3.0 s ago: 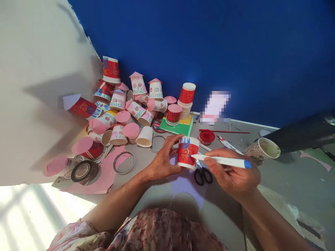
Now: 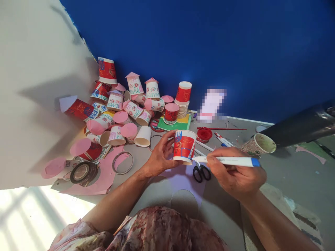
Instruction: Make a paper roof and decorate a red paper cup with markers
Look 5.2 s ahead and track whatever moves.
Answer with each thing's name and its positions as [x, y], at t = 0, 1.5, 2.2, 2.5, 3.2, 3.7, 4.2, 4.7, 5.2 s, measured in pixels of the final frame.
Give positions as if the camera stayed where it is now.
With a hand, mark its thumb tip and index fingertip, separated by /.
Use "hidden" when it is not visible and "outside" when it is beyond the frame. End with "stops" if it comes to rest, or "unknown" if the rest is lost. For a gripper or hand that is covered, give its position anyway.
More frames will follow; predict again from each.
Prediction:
red paper cup: [184, 147] [186, 150] [186, 148] [186, 150] [179, 162] [183, 142] [178, 137] [178, 141] [175, 150]
white marker with blue end: [226, 160] [226, 159] [221, 160] [236, 160] [209, 151] [207, 150] [216, 137] [212, 127] [231, 132]
left hand: [185, 165]/[178, 133] [185, 168]/[180, 135] [184, 166]/[180, 134] [186, 167]/[181, 135] [166, 153]/[186, 146] [186, 162]/[172, 131] [177, 154]/[170, 126] [175, 156]/[172, 128] [164, 163]/[177, 137]
right hand: [210, 155]/[209, 159] [209, 152]/[208, 156] [206, 155]/[205, 161] [215, 153]/[211, 150] [198, 155]/[194, 147] [200, 148]/[194, 143] [207, 138]/[206, 131] [200, 124]/[199, 119] [220, 128]/[218, 128]

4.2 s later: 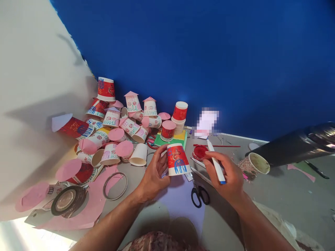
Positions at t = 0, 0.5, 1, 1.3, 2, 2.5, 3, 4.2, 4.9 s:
red paper cup: [177, 160] [178, 163] [174, 173] [180, 173] [180, 168] [180, 166] [176, 160] [174, 161] [183, 171]
white marker with blue end: [216, 162] [212, 153] [230, 156] [222, 149] [215, 164] [222, 168] [220, 161] [229, 169] [229, 169]
white marker with teal end: [202, 176] [202, 176] [202, 176] [202, 176] [202, 176] [202, 176] [202, 176] [207, 171] [227, 180]
left hand: [177, 179]/[169, 147] [175, 182]/[171, 149] [164, 190]/[176, 158] [173, 192]/[179, 159] [179, 184]/[173, 154] [179, 180]/[173, 153] [179, 174]/[168, 150] [174, 175]/[166, 151] [182, 190]/[176, 157]
right hand: [207, 161]/[206, 155] [200, 147]/[198, 142] [218, 150]/[217, 150] [209, 143]/[207, 143] [207, 162]/[204, 154] [221, 169]/[211, 161] [226, 173]/[211, 168] [208, 174]/[208, 173] [234, 175]/[224, 170]

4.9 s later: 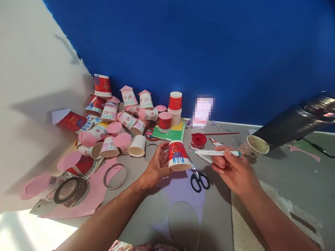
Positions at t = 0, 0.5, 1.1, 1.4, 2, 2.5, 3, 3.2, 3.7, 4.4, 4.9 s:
red paper cup: [178, 155] [188, 165] [178, 159] [176, 154] [180, 165] [180, 166] [181, 167] [182, 167] [183, 167] [184, 165] [185, 164]
white marker with teal end: [217, 153] [204, 150] [209, 154] [217, 155] [208, 178] [210, 178] [209, 179] [209, 180] [213, 179] [223, 174] [218, 158]
left hand: [177, 173]/[171, 144] [186, 187]/[184, 149] [172, 171]/[176, 145] [171, 168]/[172, 142] [177, 177]/[184, 151] [176, 179]/[184, 152] [175, 179]/[185, 153] [174, 181]/[185, 154] [178, 180]/[184, 152] [178, 184]/[179, 153] [183, 184]/[178, 152]
right hand: [226, 150]/[217, 149] [195, 185]/[198, 146] [204, 163]/[203, 150] [219, 154]/[213, 153] [200, 179]/[198, 177] [201, 178]/[199, 178] [202, 179]/[198, 180] [201, 180]/[198, 180] [206, 177]/[204, 181] [215, 172]/[213, 176] [208, 168]/[206, 153]

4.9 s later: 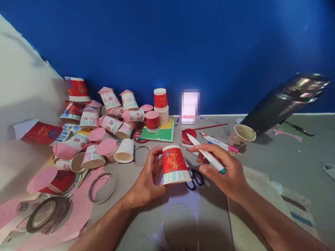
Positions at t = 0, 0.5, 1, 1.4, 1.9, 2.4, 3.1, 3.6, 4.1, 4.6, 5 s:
red paper cup: [175, 165] [176, 169] [177, 172] [170, 167] [170, 171] [170, 170] [173, 167] [175, 166] [174, 165] [174, 166] [172, 167]
white marker with teal end: [206, 153] [188, 157] [187, 160] [209, 173] [198, 184] [199, 183] [206, 175] [210, 171] [214, 166] [210, 171] [210, 171]
left hand: [174, 186]/[166, 153] [176, 193]/[170, 150] [173, 188]/[174, 152] [166, 183]/[171, 152] [173, 188]/[172, 155] [172, 187]/[173, 156] [167, 184]/[170, 153] [167, 185]/[167, 152] [171, 185]/[166, 153] [166, 185]/[170, 153] [169, 185]/[171, 153]
right hand: [197, 165]/[194, 149] [182, 189]/[180, 153] [181, 195]/[178, 154] [196, 173]/[195, 173] [187, 186]/[182, 185] [188, 184]/[185, 185] [195, 175]/[192, 178] [200, 171]/[198, 176] [204, 166]/[203, 173] [197, 171]/[195, 173] [197, 171]/[195, 174]

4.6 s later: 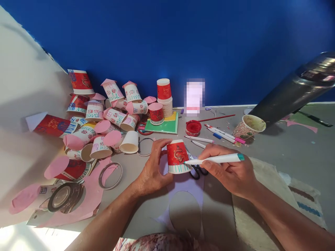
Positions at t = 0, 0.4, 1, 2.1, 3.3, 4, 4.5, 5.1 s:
white marker with teal end: [215, 160] [214, 160] [210, 165] [217, 159] [219, 158] [214, 169] [222, 164] [229, 154]
left hand: [170, 174]/[174, 143] [173, 173]/[175, 143] [185, 178]/[178, 144] [186, 179]/[178, 143] [171, 173]/[175, 140] [172, 173]/[172, 141] [173, 173]/[172, 140] [176, 172]/[174, 140]
right hand: [201, 160]/[199, 162] [201, 160]/[198, 163] [197, 167]/[194, 170] [204, 159]/[197, 155] [205, 160]/[196, 153] [201, 169]/[195, 171] [208, 162]/[204, 167] [216, 154]/[209, 160]

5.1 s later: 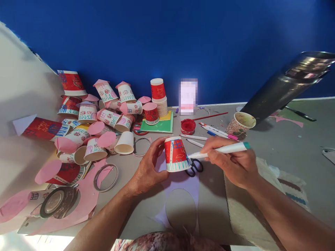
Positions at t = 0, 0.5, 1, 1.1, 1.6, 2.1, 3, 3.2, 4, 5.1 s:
white marker with teal end: [220, 151] [217, 150] [208, 162] [208, 163] [199, 141] [190, 146] [207, 164] [206, 166] [210, 160] [219, 150]
left hand: [172, 171]/[168, 139] [171, 171]/[167, 139] [167, 173]/[169, 141] [167, 173]/[170, 142] [175, 176]/[168, 139] [178, 180]/[165, 136] [165, 173]/[169, 140] [165, 172]/[168, 140] [167, 173]/[170, 141] [175, 172]/[167, 141]
right hand: [207, 151]/[202, 157] [207, 149]/[201, 156] [196, 164]/[190, 166] [196, 164]/[191, 169] [189, 170]/[191, 132] [183, 173]/[181, 139] [193, 166]/[187, 167] [193, 167]/[185, 168] [196, 161]/[193, 167] [207, 149]/[206, 160]

